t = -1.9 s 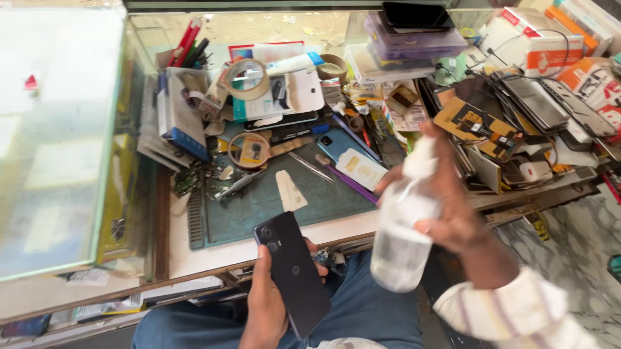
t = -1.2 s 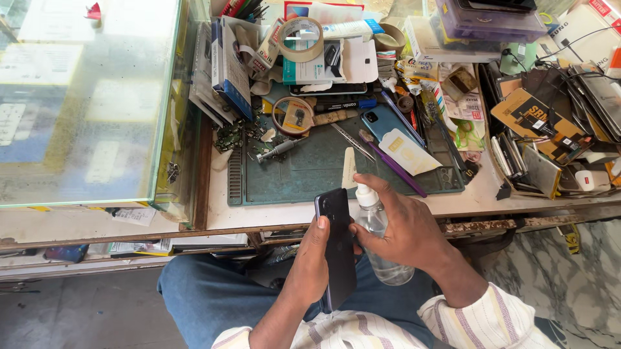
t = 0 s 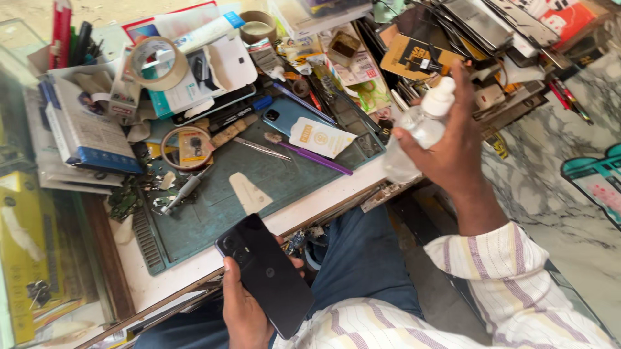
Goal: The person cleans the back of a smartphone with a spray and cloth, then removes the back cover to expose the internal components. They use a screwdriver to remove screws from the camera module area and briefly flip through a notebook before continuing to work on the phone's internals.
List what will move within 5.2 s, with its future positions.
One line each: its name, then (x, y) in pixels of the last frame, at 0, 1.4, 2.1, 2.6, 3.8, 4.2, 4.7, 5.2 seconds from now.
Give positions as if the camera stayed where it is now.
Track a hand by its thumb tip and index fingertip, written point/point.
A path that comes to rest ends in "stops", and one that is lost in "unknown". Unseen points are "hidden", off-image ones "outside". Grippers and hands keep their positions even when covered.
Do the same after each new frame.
dark Motorola smartphone: (267, 275) (291, 303) (300, 317) (296, 315) (291, 312) (297, 315) (299, 323) (300, 318)
clear spray bottle: (419, 133) (373, 104) stops
white plastic pry card: (249, 193) (288, 220) (313, 244) (303, 243) (310, 241) (309, 245) (313, 254) (310, 246)
left hand: (224, 262)/(276, 243) (245, 272)/(293, 245) (258, 284)/(305, 255) (249, 287)/(297, 259) (244, 286)/(288, 247) (251, 291)/(297, 254) (252, 298)/(297, 255) (254, 290)/(315, 281)
right hand: (395, 132)/(459, 71) (296, 228)/(294, 232) (313, 251)/(310, 254) (305, 248)/(303, 254) (310, 248)/(307, 248) (310, 253)/(307, 246) (312, 259)/(320, 263) (311, 253)/(312, 256)

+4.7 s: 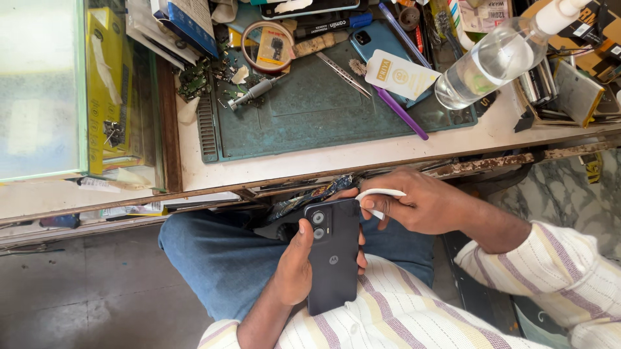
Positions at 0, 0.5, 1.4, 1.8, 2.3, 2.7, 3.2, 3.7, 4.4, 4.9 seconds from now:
white plastic pry card: (377, 197) (375, 188) (380, 182) (374, 183) (373, 188) (372, 199) (374, 206) (372, 214) (374, 212) (373, 200)
left hand: (298, 217)/(348, 195) (300, 210)/(357, 225) (306, 209)/(366, 223) (306, 209)/(366, 238) (293, 217)/(345, 198) (293, 222)/(343, 199) (294, 225)/(346, 206) (293, 225)/(339, 199) (285, 215)/(339, 189) (288, 215)/(346, 191)
right hand: (364, 204)/(369, 211) (365, 198)/(362, 202) (368, 192)/(366, 192) (364, 191)/(365, 191) (359, 196)/(362, 202) (354, 205)/(346, 205) (356, 211)/(350, 213) (356, 221)/(350, 224) (365, 221)/(368, 238) (358, 205)/(356, 219)

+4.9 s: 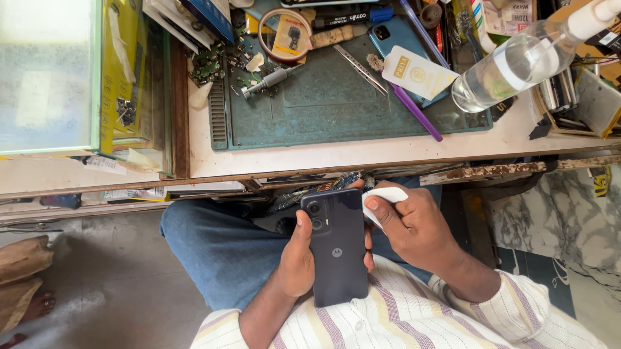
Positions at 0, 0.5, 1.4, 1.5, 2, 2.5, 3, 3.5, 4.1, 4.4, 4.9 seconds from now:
dark Motorola smartphone: (337, 248) (338, 252) (340, 254) (337, 254) (333, 246) (330, 246) (327, 247) (310, 250) (314, 242) (320, 243) (321, 247)
white plastic pry card: (382, 199) (376, 189) (374, 192) (374, 194) (378, 202) (378, 204) (373, 224) (326, 217) (350, 210) (358, 212) (360, 241)
left hand: (295, 208)/(354, 187) (297, 214)/(366, 229) (299, 216)/(354, 195) (294, 217)/(347, 183) (293, 205)/(345, 185) (300, 200)/(346, 188) (306, 207)/(332, 190) (292, 211)/(304, 199) (307, 211)/(305, 201) (318, 211)/(315, 204) (323, 212)/(322, 207)
right hand: (367, 202)/(362, 216) (364, 194)/(359, 189) (364, 194)/(372, 194) (361, 197)/(369, 196) (363, 204)/(364, 201) (362, 209)/(369, 218) (355, 227)/(361, 227) (313, 210)/(334, 218) (335, 215)/(342, 224) (346, 216)/(357, 227) (349, 242)/(365, 246)

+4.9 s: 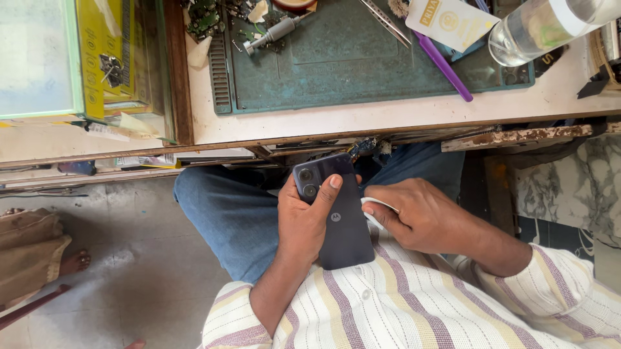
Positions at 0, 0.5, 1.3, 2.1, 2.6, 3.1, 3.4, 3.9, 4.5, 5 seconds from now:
dark Motorola smartphone: (335, 212) (333, 215) (335, 213) (320, 199) (330, 197) (318, 166) (331, 117) (356, 71) stops
white plastic pry card: (376, 207) (381, 242) (384, 244) (384, 232) (383, 232) (380, 192) (401, 115) (422, 33) (410, 36) (410, 36)
left hand: (337, 177)/(337, 171) (333, 179)/(334, 171) (342, 207)/(366, 196) (336, 189)/(354, 174) (351, 192)/(358, 171) (335, 152)/(346, 137) (326, 96)/(336, 80) (339, 98)/(358, 95) (140, 150)/(158, 155) (119, 137)/(125, 141)
right hand: (365, 208)/(381, 212) (376, 249)/(388, 250) (381, 256)/(392, 256) (371, 236)/(387, 240) (373, 243)/(384, 244) (362, 197)/(374, 206) (384, 130)/(385, 103) (412, 49)/(426, 14) (454, 35)/(466, 15) (397, 124)/(396, 114)

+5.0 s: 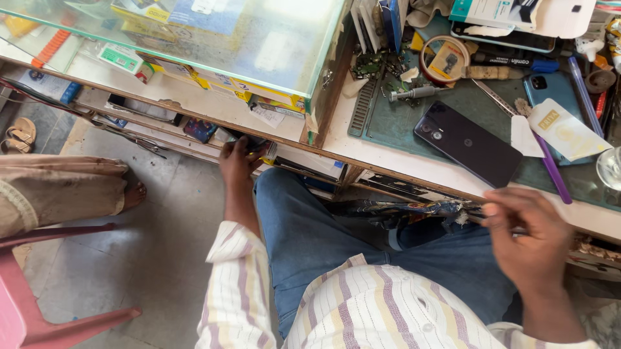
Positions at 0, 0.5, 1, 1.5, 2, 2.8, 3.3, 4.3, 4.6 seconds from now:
smartphone in black bumper case: (241, 141) (297, 240) (413, 228) (420, 229) (427, 225) (398, 211) (364, 213) (337, 220) (330, 223)
left hand: (245, 127)/(244, 132) (282, 257)/(294, 237) (375, 234)/(386, 230) (382, 241)/(389, 232) (393, 248)/(405, 224) (401, 247)/(395, 202) (367, 234)/(366, 212) (354, 258)/(332, 213) (326, 245)/(321, 214)
right hand: (488, 205)/(490, 196) (369, 247)/(355, 216) (439, 250)/(398, 193) (456, 244)/(401, 189) (468, 232)/(410, 188) (432, 220)/(405, 199) (394, 219)/(374, 198) (372, 235)/(357, 208) (370, 233)/(354, 209)

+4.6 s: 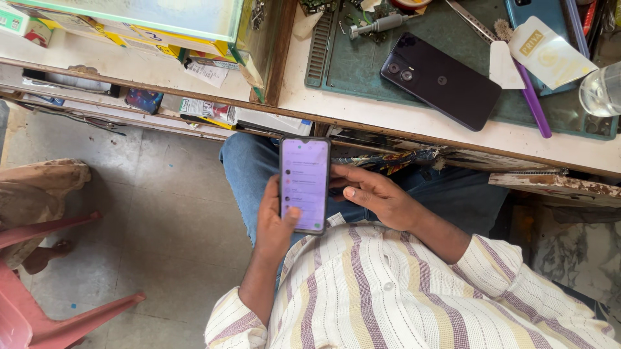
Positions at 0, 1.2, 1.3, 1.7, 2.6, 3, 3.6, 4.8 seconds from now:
dark Motorola smartphone: (441, 81) (441, 81) (441, 81) (441, 82) (370, 173) (376, 198) (379, 204) (392, 213)
white plastic pry card: (505, 66) (505, 66) (505, 66) (505, 66) (452, 178) (422, 218) (423, 220) (432, 265)
smartphone in black bumper case: (304, 185) (85, 217) (66, 220) hidden hidden hidden hidden hidden
right hand: (347, 190)/(328, 166) (442, 129)/(493, 46) (439, 133)/(486, 45) (439, 127)/(474, 44) (436, 204)/(473, 143) (423, 229)/(425, 226) (417, 225)/(421, 228) (420, 275)/(444, 280)

